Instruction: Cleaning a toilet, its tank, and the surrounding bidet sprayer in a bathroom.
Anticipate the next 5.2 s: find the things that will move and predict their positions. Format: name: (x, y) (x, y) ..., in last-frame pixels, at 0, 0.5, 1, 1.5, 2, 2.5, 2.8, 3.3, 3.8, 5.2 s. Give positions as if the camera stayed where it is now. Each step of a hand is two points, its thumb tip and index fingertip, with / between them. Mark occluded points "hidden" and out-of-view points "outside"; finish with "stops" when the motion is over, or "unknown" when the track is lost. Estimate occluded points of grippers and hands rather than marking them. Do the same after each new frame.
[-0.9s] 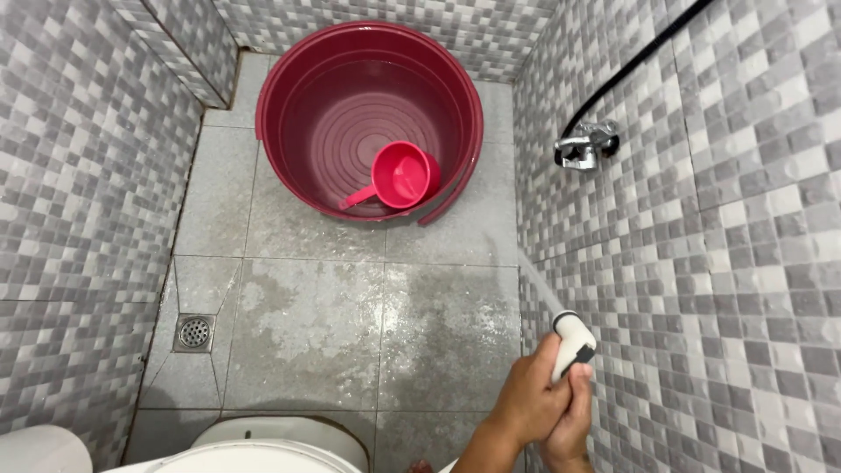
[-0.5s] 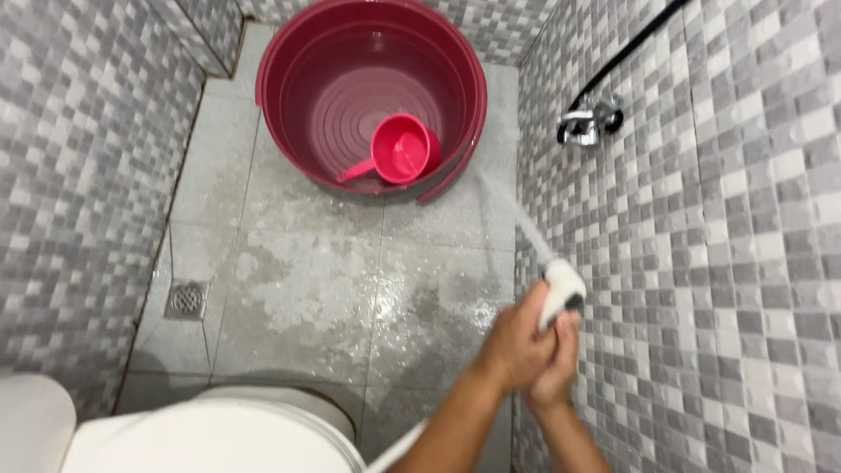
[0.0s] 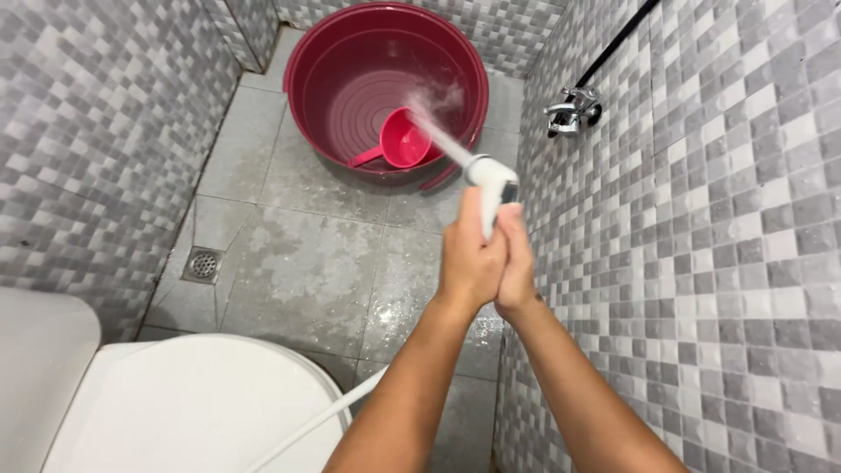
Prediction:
white bidet sprayer with hose: (493, 185) (466, 246) (521, 270) (455, 280) (436, 283) (389, 264) (340, 246) (306, 219) (295, 199) (293, 222)
left hand: (507, 213)/(496, 200) (485, 262)/(475, 261) (532, 282)/(523, 286) (472, 280)/(457, 290) (453, 277)/(436, 291) (410, 261)/(394, 276) (361, 236)/(350, 252) (321, 208)/(317, 226) (309, 184)/(303, 199) (296, 199)/(295, 217)
right hand: (512, 215)/(486, 216) (487, 262)/(466, 268) (528, 285)/(505, 283) (476, 280)/(456, 302) (455, 279)/(440, 303) (410, 261)/(401, 289) (361, 240)/(355, 263) (318, 205)/(318, 230) (305, 183)/(308, 210) (299, 205)/(316, 234)

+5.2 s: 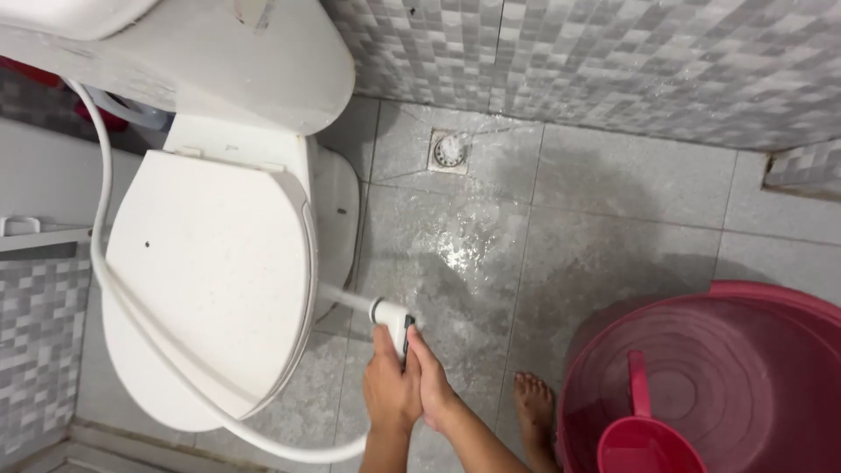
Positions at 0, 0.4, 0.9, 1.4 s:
white bidet sprayer with hose: (393, 322) (408, 242) (439, 156) (555, 166)
left hand: (415, 339)/(394, 332) (422, 272)/(402, 255) (458, 190)/(432, 162) (563, 204)/(533, 158)
right hand: (418, 330)/(387, 339) (429, 263)/(392, 265) (469, 183)/(419, 187) (528, 105)/(480, 112)

